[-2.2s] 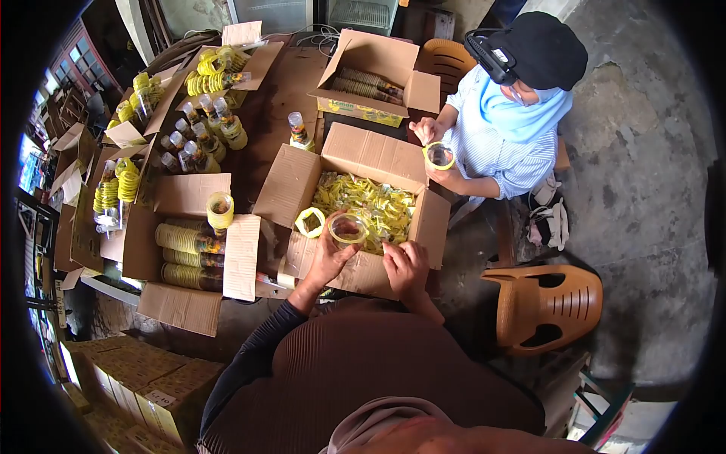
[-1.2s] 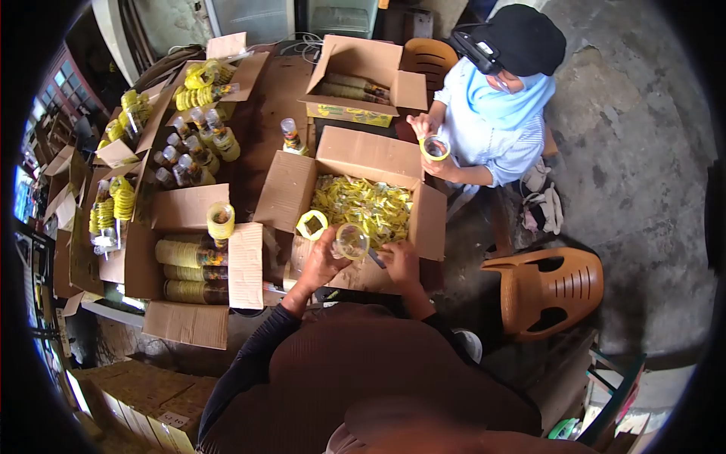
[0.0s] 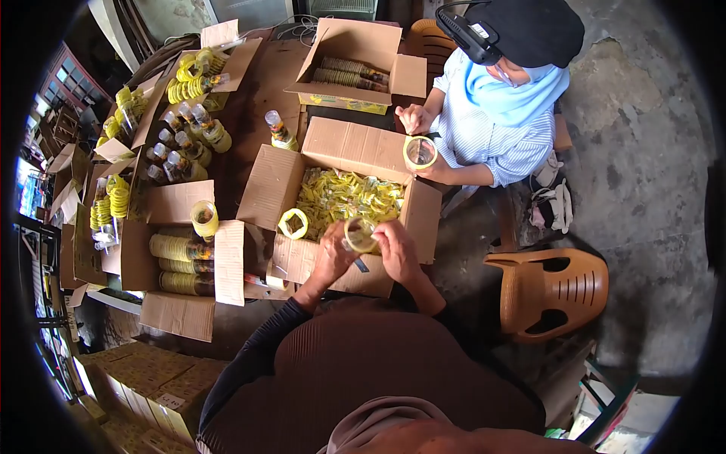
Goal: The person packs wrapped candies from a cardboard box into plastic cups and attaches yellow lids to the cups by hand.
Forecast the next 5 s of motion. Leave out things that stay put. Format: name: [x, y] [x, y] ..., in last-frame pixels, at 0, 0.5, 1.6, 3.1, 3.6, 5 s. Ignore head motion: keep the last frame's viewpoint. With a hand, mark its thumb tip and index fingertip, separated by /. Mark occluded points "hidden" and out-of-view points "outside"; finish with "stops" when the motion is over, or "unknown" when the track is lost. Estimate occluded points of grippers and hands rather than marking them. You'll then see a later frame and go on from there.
clear plastic cup with yellow rim: [360, 235] [356, 227] [294, 230] [351, 239] [331, 244] [322, 251]
small dark blade: [361, 264] [361, 264] [351, 254] hidden hidden hidden
left hand: [363, 242]/[355, 219] [354, 237]/[346, 207] [301, 245]/[299, 219] [356, 239]/[354, 239] [342, 250]/[340, 247] [330, 264]/[331, 254]
right hand: [373, 236]/[375, 233] [351, 234]/[354, 228] [353, 254]/[363, 238] [369, 246]/[366, 235] [366, 253]/[365, 245] [351, 263]/[351, 256]

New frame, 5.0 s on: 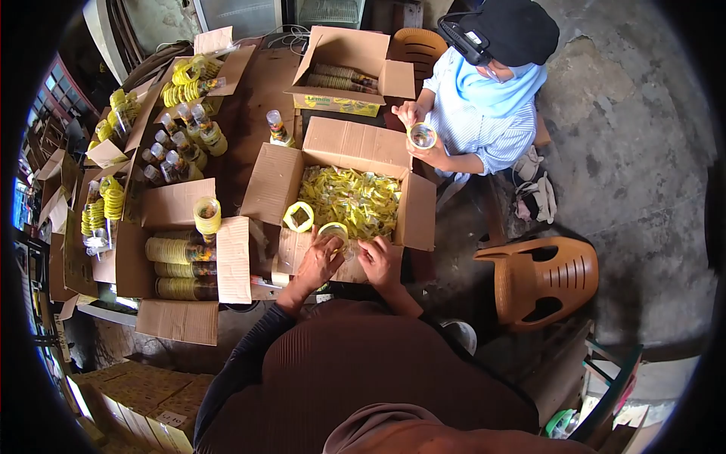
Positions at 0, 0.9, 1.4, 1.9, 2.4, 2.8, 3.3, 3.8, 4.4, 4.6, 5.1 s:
clear plastic cup with yellow rim: [332, 238] [341, 234] [338, 234] [333, 239] [325, 241] [328, 237] [352, 257] [351, 257] [339, 217] [334, 223] [336, 238]
left hand: [341, 251]/[342, 241] [350, 238]/[348, 230] [346, 234]/[343, 232] [343, 241]/[340, 241] [339, 245]/[336, 242] [339, 243]/[338, 240] [339, 232]/[338, 229] [346, 229]/[345, 225] [335, 237]/[340, 227] [333, 238]/[329, 215] [326, 249]/[323, 220]
right hand: [362, 248]/[362, 241] [367, 240]/[365, 233] [363, 245]/[360, 233] [352, 250]/[352, 236] [349, 249]/[350, 238] [360, 240]/[360, 234] [363, 248]/[365, 239] [357, 220]/[359, 217] [364, 209]/[360, 207] [352, 212]/[351, 212] [345, 215]/[343, 215]

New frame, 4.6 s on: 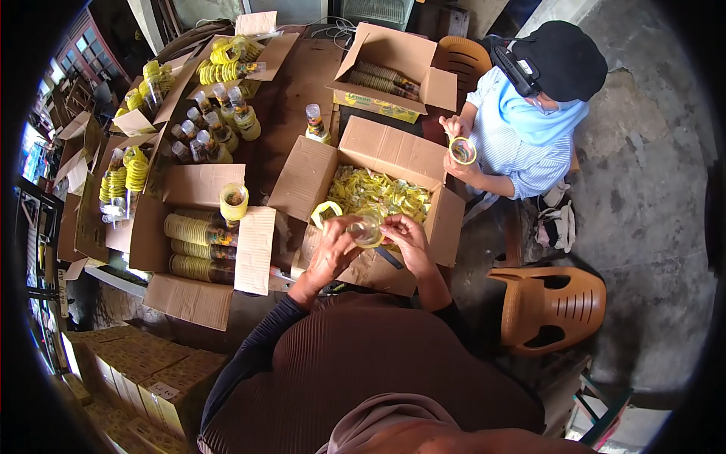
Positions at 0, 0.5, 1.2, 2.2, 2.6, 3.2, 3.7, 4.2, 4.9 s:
clear plastic cup with yellow rim: [365, 230] [365, 245] [373, 243] [229, 195] [227, 193] hidden hidden hidden hidden
stack of yellow-rimmed plastic cups: [234, 203] [234, 203] [234, 203] [234, 203] [229, 201] [197, 170] [265, 157] stops
left hand: [362, 246]/[362, 223] [352, 254]/[354, 225] [368, 258]/[364, 227] [237, 198]/[221, 176] [240, 207]/[218, 180] [207, 170]/[171, 155] [273, 163]/[253, 136] [273, 164]/[267, 132] [271, 171]/[265, 138]
right hand: [384, 222]/[382, 221] [376, 224]/[374, 223] [388, 217]/[386, 217] [393, 245]/[397, 245] [392, 257]/[395, 256] [396, 258]/[400, 256] [411, 269]/[415, 268] [413, 273]/[416, 273] [424, 264]/[427, 263]

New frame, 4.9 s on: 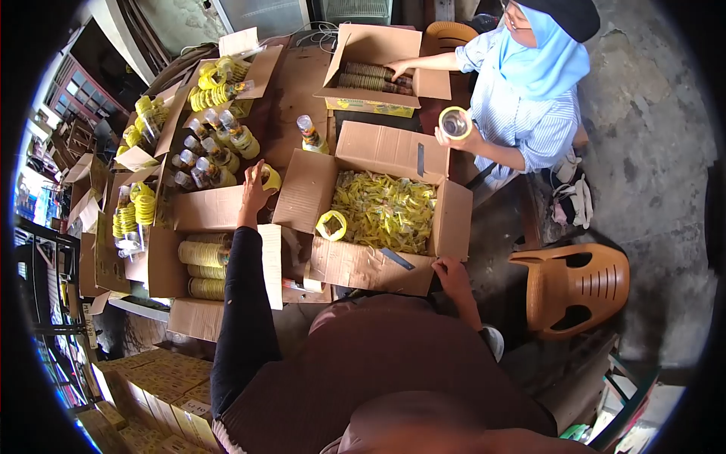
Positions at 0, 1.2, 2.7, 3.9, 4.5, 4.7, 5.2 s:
stack of yellow-rimmed plastic cups: [268, 179] [225, 224] [235, 224] stops
plastic cup with cut-open yellow lid: [331, 225] [331, 225] [333, 224] [508, 340] [517, 357] [515, 354] [512, 386]
left hand: [273, 187]/[262, 156] [227, 232]/[215, 196] [343, 233]/[340, 224] [491, 355]/[507, 352] [492, 337]/[501, 335] [490, 337]/[498, 335] [474, 335]/[480, 330]
right hand: [434, 263]/[438, 261] [409, 266]/[413, 265] [443, 295]/[447, 293] [499, 335]/[506, 316] [521, 360]/[524, 360] [521, 358]/[524, 359] [514, 375]/[519, 370]

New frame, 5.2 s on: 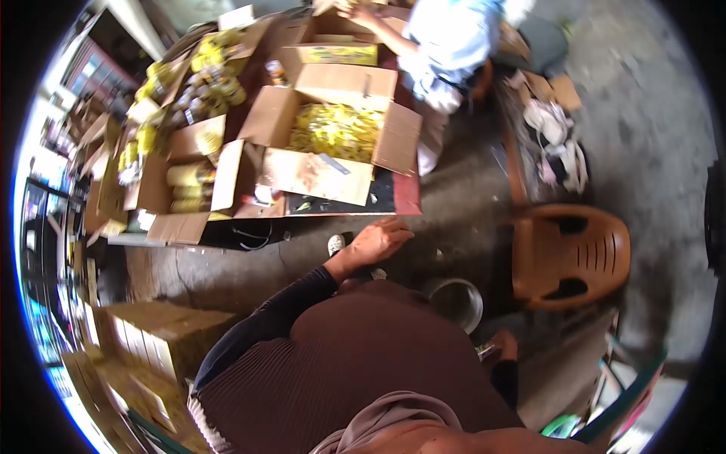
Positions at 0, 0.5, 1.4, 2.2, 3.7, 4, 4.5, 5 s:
plastic cup with cut-open yellow lid: [485, 351] [465, 322] [377, 200] [361, 213] [289, 132] [289, 136] [295, 142] [285, 144]
left hand: [402, 239]/[408, 232] [371, 234]/[375, 226] [385, 230]/[371, 179] [364, 231]/[360, 190] [293, 146]/[279, 118] [299, 151]/[287, 122] [302, 155]/[297, 143] [292, 155]/[275, 134]
right hand: [488, 338]/[496, 333] [499, 338]/[507, 333] [408, 221]/[408, 207] [370, 201]/[372, 193] [301, 118]/[309, 112] [292, 126]/[294, 121] [295, 136]/[298, 132] [341, 117]/[346, 120]

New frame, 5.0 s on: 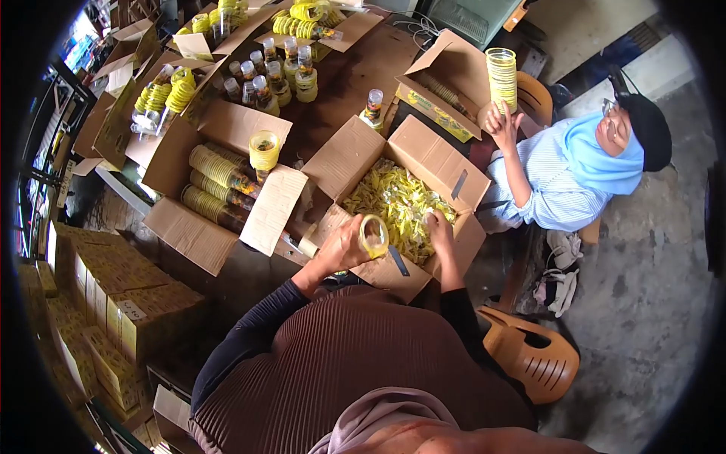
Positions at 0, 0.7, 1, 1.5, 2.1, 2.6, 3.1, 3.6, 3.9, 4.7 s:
plastic cup with cut-open yellow lid: [372, 236] [375, 235] [384, 246] [408, 244] [395, 225] [386, 228] [395, 226] [396, 218] [397, 218] [396, 211]
left hand: [375, 254]/[363, 213] [376, 255]/[372, 209] [381, 265]/[388, 226] [406, 247]/[404, 230] [392, 236]/[387, 209] [389, 250]/[391, 210] [396, 233]/[390, 219] [397, 233]/[390, 199] [398, 229]/[391, 195] [393, 213]/[386, 192]
right hand: [426, 213]/[428, 216] [412, 227]/[420, 223] [389, 237]/[399, 235] [419, 219]/[417, 224] [416, 215]/[422, 211] [391, 220]/[397, 211] [407, 204]/[408, 208] [442, 210]/[447, 211] [422, 208]/[428, 203] [396, 239]/[412, 216]

